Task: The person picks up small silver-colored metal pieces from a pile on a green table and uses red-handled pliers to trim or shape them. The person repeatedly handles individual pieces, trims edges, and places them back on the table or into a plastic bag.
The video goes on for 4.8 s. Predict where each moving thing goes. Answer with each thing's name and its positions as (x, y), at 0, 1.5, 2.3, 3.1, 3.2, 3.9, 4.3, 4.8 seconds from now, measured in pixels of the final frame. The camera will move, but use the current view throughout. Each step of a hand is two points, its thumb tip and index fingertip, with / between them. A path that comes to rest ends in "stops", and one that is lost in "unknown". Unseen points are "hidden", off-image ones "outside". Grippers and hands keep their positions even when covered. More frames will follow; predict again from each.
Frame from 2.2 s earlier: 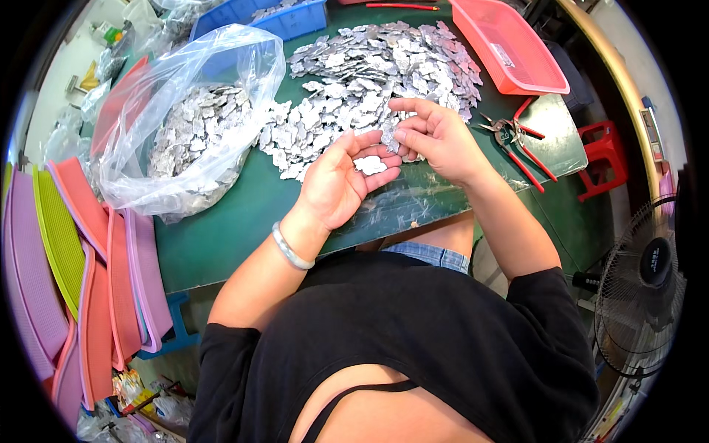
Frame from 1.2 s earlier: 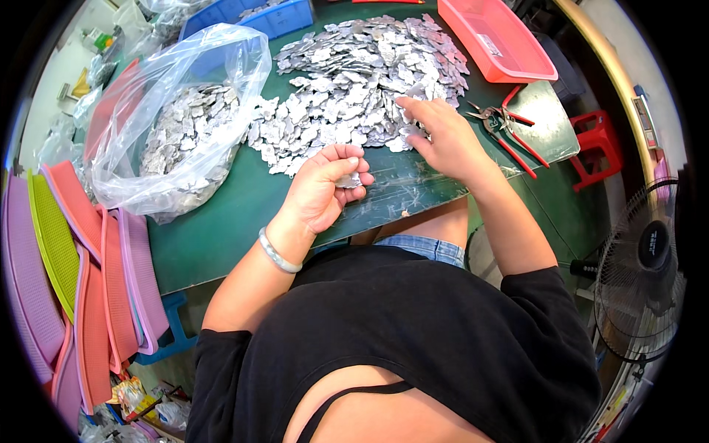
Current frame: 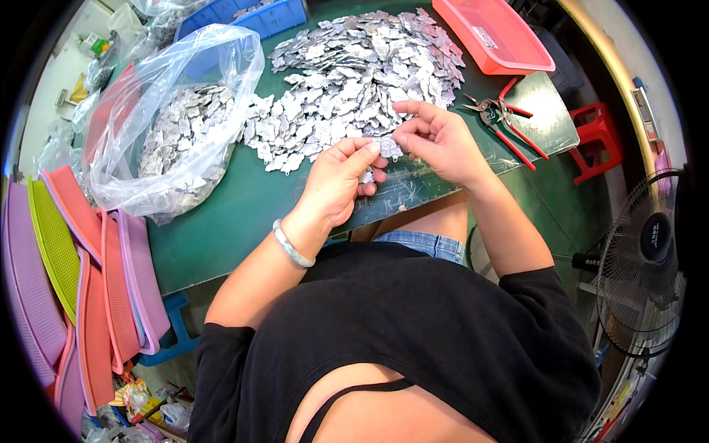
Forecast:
handful of silver metal pieces: (367, 175) (355, 184) (360, 185) (362, 189) (361, 188) (356, 182) (359, 172) (357, 173)
flat silver metal piece: hidden (393, 142) (383, 154) (369, 155) (366, 156) hidden hidden hidden
flat silver metal piece: hidden hidden (412, 132) (388, 156) (384, 170) hidden hidden hidden
flat silver metal piece: hidden hidden hidden hidden hidden (399, 99) (372, 134) (361, 151)
left hand: (373, 145)/(376, 144) (365, 154)/(364, 149) (369, 151)/(371, 154) (378, 163)/(373, 153) (378, 162)/(373, 152) (358, 146)/(367, 144) (361, 134)/(363, 135) (358, 139)/(362, 146)
right hand: (405, 137)/(398, 108) (402, 156)/(392, 121) (415, 143)/(411, 112) (400, 150)/(391, 126) (392, 158)/(382, 134) (409, 104)/(407, 76) (405, 125)/(403, 88) (417, 131)/(410, 99)

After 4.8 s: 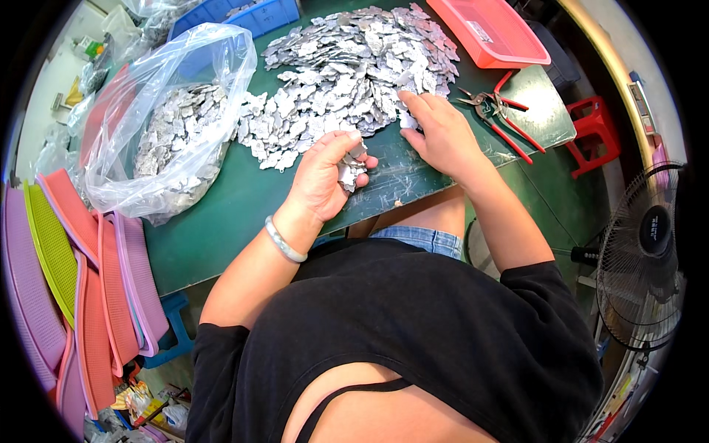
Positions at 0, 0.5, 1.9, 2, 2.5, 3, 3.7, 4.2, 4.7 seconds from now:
flat silver metal piece: hidden hidden (384, 129) (382, 128) outside hidden hidden hidden hidden
flat silver metal piece: hidden hidden hidden hidden hidden hidden (380, 128) (372, 141) (368, 166)
left hand: (352, 134)/(356, 141) (368, 145)/(373, 139) (363, 145)/(368, 136) (364, 145)/(368, 139) (368, 147)/(373, 144) (360, 147)/(365, 146) (358, 141)/(368, 134) (360, 144)/(361, 143) (357, 149)/(359, 145)
right hand: (412, 125)/(404, 93) (404, 135)/(396, 98) (399, 126)/(394, 105) (398, 126)/(392, 106) outside (394, 94)/(385, 72) (400, 126)/(393, 98) (394, 122)/(384, 93) (379, 135)/(355, 108)

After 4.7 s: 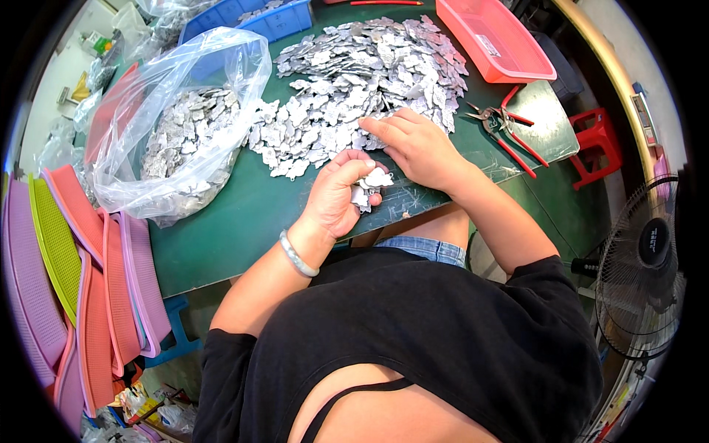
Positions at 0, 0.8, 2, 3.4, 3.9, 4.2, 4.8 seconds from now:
handful of silver metal pieces: (368, 189) (366, 185) (200, 113) hidden hidden hidden hidden
handful of silver metal pieces: hidden hidden hidden hidden (360, 173) (353, 180) (349, 183)
left hand: (368, 160)/(370, 157) (360, 149)/(364, 152) (193, 78)/(190, 80) (365, 159)/(365, 155) (359, 156)/(363, 151) (358, 162)/(360, 153) (349, 164)/(354, 154)
right hand: (390, 147)/(368, 120) (382, 124)/(367, 102) (404, 115)/(398, 91) (413, 127)/(412, 101) (397, 143)/(387, 114) (399, 145)/(391, 121) (387, 139)/(378, 111)

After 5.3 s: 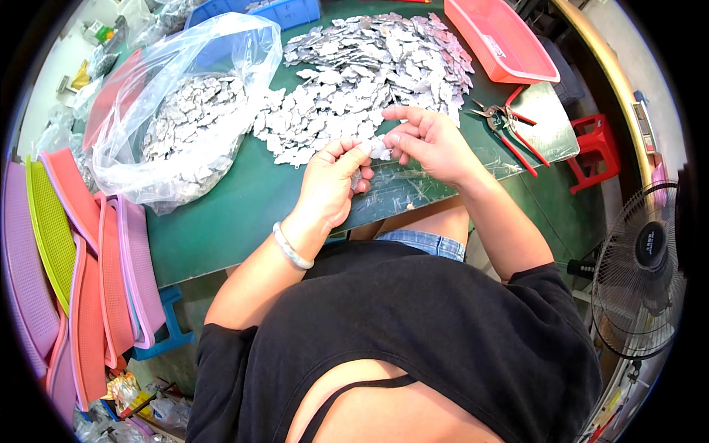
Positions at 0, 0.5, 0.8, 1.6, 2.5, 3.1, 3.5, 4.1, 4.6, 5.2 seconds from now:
handful of silver metal pieces: (356, 179) (349, 175) (351, 183) (323, 184) (310, 181) (304, 187) (312, 197) (311, 202) (327, 202) (355, 179)
flat silver metal piece: (378, 147) (354, 167) hidden hidden hidden hidden hidden hidden hidden hidden
flat silver metal piece: hidden hidden hidden hidden hidden (313, 144) (391, 156) (453, 151) (493, 149) (493, 149)
flat silver metal piece: hidden hidden hidden hidden hidden hidden hidden (408, 123) (400, 132) (365, 163)
left hand: (364, 146)/(364, 146) (345, 152)/(349, 149) (356, 156)/(356, 149) (325, 156)/(329, 148) (312, 144)/(314, 152) (303, 150)/(307, 157) (315, 162)/(325, 166) (315, 172)/(325, 170) (332, 171)/(343, 165) (354, 154)/(362, 156)
right hand: (394, 139)/(386, 115) (396, 148)/(381, 123) (399, 145)/(392, 121) (361, 139)/(342, 120) (345, 130)/(337, 103) (326, 149)/(316, 121) (409, 149)/(388, 136) (459, 130)/(460, 119) (411, 128)/(408, 110) (433, 122)/(433, 96)

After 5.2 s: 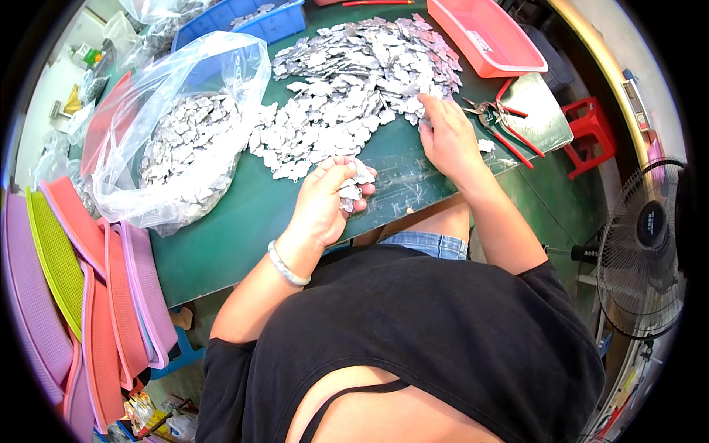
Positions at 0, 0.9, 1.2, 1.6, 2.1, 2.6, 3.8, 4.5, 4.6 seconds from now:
handful of silver metal pieces: (352, 188) (354, 190) (364, 188) (366, 182) (364, 183) (365, 190) (372, 175) (370, 172) (351, 164)
flat silver metal piece: hidden (401, 118) (388, 140) (377, 167) hidden hidden hidden hidden hidden
left hand: (350, 164)/(357, 165) (356, 161)/(366, 159) (369, 155)/(376, 155) (368, 166)/(368, 157) (368, 161)/(372, 155) (375, 165)/(379, 155) (375, 156)/(377, 146) (376, 147)/(370, 147) (349, 133)/(345, 135)
right hand: (424, 125)/(423, 98) (410, 114)/(405, 96) (397, 132)/(388, 112) (428, 140)/(416, 108) (429, 128)/(418, 102) (423, 129)/(406, 102) (420, 131)/(404, 103) (407, 126)/(396, 98) (417, 123)/(406, 94)

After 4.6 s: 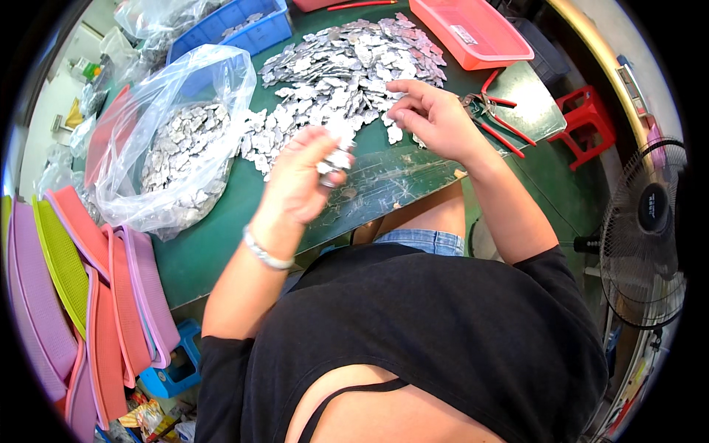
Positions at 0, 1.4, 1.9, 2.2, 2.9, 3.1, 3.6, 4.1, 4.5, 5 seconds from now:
handful of silver metal pieces: hidden (353, 173) (358, 171) (358, 172) (364, 175) (371, 179) (370, 170) (367, 176) (370, 178) (370, 170)
flat silver metal piece: hidden (385, 116) (368, 147) (368, 151) hidden hidden hidden hidden hidden hidden
flat silver metal piece: hidden hidden hidden (421, 137) (409, 143) (393, 161) (380, 163) hidden hidden hidden
flat silver metal piece: hidden hidden hidden hidden hidden hidden hidden (421, 134) (391, 159) (379, 158)
flat silver metal piece: hidden hidden hidden hidden hidden hidden (412, 133) (404, 141) (404, 141) (398, 142)
left hand: (331, 132)/(327, 134) (354, 156)/(358, 154) (358, 149)/(362, 148) (359, 151)/(362, 149) (367, 155)/(369, 150) (381, 153)/(382, 154) (370, 152)/(371, 154) (374, 156)/(375, 149) (381, 153)/(381, 154) (366, 150)/(373, 150)
right hand: (399, 119)/(388, 91) (398, 120)/(386, 100) (382, 135)/(370, 111) (429, 125)/(419, 103) (420, 152)/(411, 127) (410, 147)/(403, 125) (429, 129)/(419, 106) (428, 134)/(420, 110) (409, 142)/(398, 116) (407, 135)/(397, 116)

